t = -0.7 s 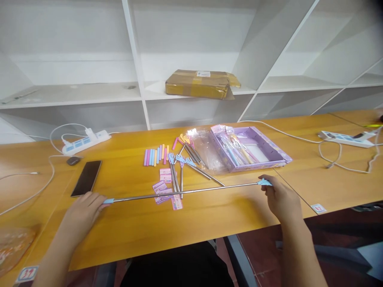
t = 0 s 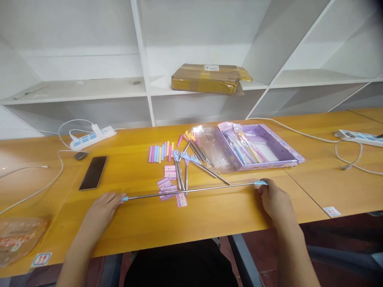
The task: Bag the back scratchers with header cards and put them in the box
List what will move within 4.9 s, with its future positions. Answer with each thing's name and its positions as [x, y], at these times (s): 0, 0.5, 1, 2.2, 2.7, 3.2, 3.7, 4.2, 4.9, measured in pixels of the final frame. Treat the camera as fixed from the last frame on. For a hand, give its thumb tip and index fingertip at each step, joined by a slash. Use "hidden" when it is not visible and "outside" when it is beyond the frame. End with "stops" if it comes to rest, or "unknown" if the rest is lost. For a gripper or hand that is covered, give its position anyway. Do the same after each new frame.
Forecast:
blue telescopic back scratcher: [191, 191] [179, 193] [170, 200] [181, 189] [188, 197] [192, 195] [179, 177] [161, 165] [152, 166]
left hand: [119, 202]/[124, 195] [149, 206]/[155, 198] [159, 207]/[162, 200] [103, 204]/[109, 199] [113, 212]/[117, 205] [120, 212]/[126, 205] [150, 191]/[154, 183] [155, 174]/[157, 171] [155, 176]/[159, 178]
right hand: [263, 185]/[258, 182] [218, 191]/[212, 183] [190, 198]/[185, 192] [260, 181]/[256, 172] [270, 192]/[265, 194] [266, 189]/[263, 191] [214, 170]/[217, 172] [192, 158]/[196, 160] [205, 146]/[207, 142]

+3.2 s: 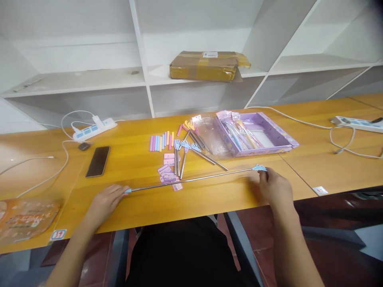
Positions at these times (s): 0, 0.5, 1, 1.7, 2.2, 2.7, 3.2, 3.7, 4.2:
blue telescopic back scratcher: [191, 179] [179, 163] [162, 153] [153, 154] [171, 159] [178, 157] [166, 166] [165, 163] [152, 155]
clear plastic bag: hidden hidden hidden [202, 135] [160, 143] [133, 143] [120, 143] [134, 143] [127, 146]
left hand: [126, 195]/[130, 189] [153, 175]/[155, 169] [156, 161]/[158, 159] [157, 162]/[160, 164] [173, 172]/[172, 177] [148, 153]/[149, 158] [139, 149]/[140, 156] [154, 157]/[155, 158] [138, 147]/[138, 150]
right hand: [260, 173]/[258, 175] [212, 156]/[215, 158] [191, 146]/[195, 148] [204, 133]/[206, 130] [171, 157]/[171, 160] [178, 152]/[172, 155] [169, 168]/[163, 168] [169, 166]/[165, 153] [170, 164]/[168, 164]

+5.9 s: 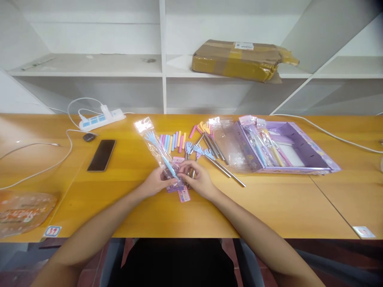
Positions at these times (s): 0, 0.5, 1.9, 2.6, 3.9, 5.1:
blue telescopic back scratcher: [163, 155] [165, 158] [173, 219] [173, 220] stops
clear plastic bag: [159, 151] [162, 153] [173, 217] [173, 220] stops
pink-purple header card: hidden hidden hidden [174, 174] [177, 168] [179, 167]
left hand: [178, 180]/[178, 169] [176, 177]/[176, 175] [172, 171]/[171, 166] [174, 174]/[173, 171] [168, 167]/[173, 169] [168, 169]/[176, 165]
right hand: [178, 175]/[179, 168] [178, 175]/[184, 177] [168, 209]/[168, 205] [176, 185]/[173, 174] [188, 162]/[189, 170] [183, 168]/[183, 163]

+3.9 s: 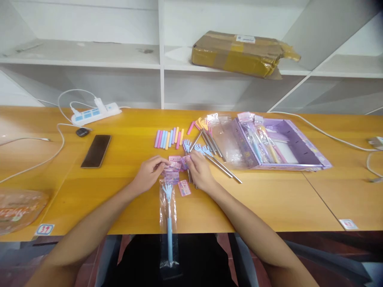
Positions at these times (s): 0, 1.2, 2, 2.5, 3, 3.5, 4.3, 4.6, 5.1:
blue telescopic back scratcher: [169, 218] [171, 219] [171, 219] [172, 216] [172, 216] [172, 216] [178, 187] [249, 117] [262, 140]
clear plastic bag: [169, 218] [171, 219] [171, 216] [172, 216] [171, 217] [172, 216] [176, 182] [251, 114] [261, 137]
pink-purple header card: [174, 165] [176, 163] [174, 169] [173, 171] [173, 173] [173, 171] [160, 146] [271, 77] [256, 118]
left hand: [166, 164]/[170, 166] [166, 166]/[174, 161] [168, 167]/[176, 159] [168, 167]/[176, 158] [174, 172]/[175, 164] [174, 171]/[175, 166] [163, 158]/[166, 154] [163, 160]/[173, 160] [166, 163]/[176, 165]
right hand: [185, 158]/[187, 167] [181, 164]/[180, 160] [183, 167]/[177, 165] [183, 167]/[177, 161] [180, 168]/[175, 169] [175, 173]/[177, 165] [175, 192]/[180, 188] [246, 130]/[240, 127] [269, 145]/[272, 140]

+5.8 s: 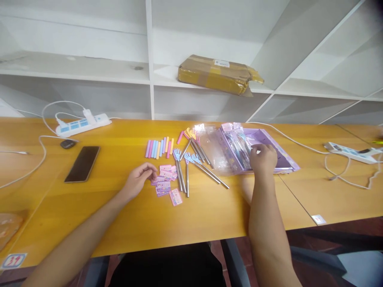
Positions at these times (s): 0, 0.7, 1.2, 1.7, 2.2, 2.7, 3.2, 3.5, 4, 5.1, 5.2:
metal scratcher rod with blue claw: [203, 170] [203, 170] [206, 170] [210, 168] [213, 165] [216, 158] [201, 162] [196, 165] [195, 169] [180, 167] [179, 168]
blue handle grip: [154, 149] [154, 149] [154, 149] [154, 149] [154, 149] [159, 148] [159, 176] [159, 174] [160, 180] [154, 176] [152, 177]
left hand: [152, 169]/[156, 172] [149, 163]/[148, 153] [146, 162]/[147, 156] [154, 161]/[152, 144] [153, 158]/[160, 133] [158, 162]/[159, 131] [159, 178]/[163, 177] [157, 177]/[161, 174] [159, 181]/[165, 178] [153, 179]/[158, 175] [152, 179]/[157, 174]
right hand: [255, 148]/[251, 147] [217, 151]/[212, 151] [200, 169]/[205, 168] [202, 167]/[205, 169] [205, 162]/[209, 164] [207, 157]/[213, 161] [200, 153]/[198, 159] [197, 157]/[195, 163] [195, 161]/[193, 168] [200, 154]/[196, 159] [197, 156]/[194, 162]

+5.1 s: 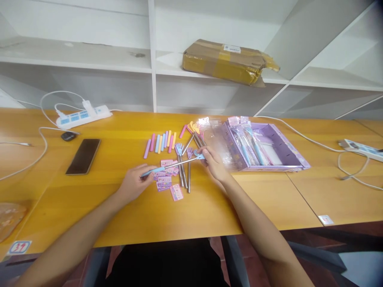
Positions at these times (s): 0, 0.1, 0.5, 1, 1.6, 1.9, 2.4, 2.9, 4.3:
metal scratcher rod with blue claw: [181, 163] [180, 164] [175, 169] [171, 175] [169, 171] [171, 169] [174, 198] [192, 191] [189, 184]
blue handle grip: [154, 171] [153, 172] [154, 175] [155, 179] [151, 174] [154, 173] [163, 197] hidden [145, 192]
left hand: [153, 173]/[159, 170] [153, 174]/[158, 169] [152, 177]/[157, 171] [155, 182]/[158, 175] [150, 173]/[152, 174] [155, 177]/[153, 175] [168, 203]/[163, 198] unknown
right hand: [203, 149]/[199, 154] [200, 151]/[196, 157] [191, 158]/[191, 164] [184, 165]/[183, 170] [178, 169]/[178, 165] [188, 171]/[186, 166] [194, 199]/[186, 197] [294, 197]/[280, 188] [231, 186]/[226, 179]

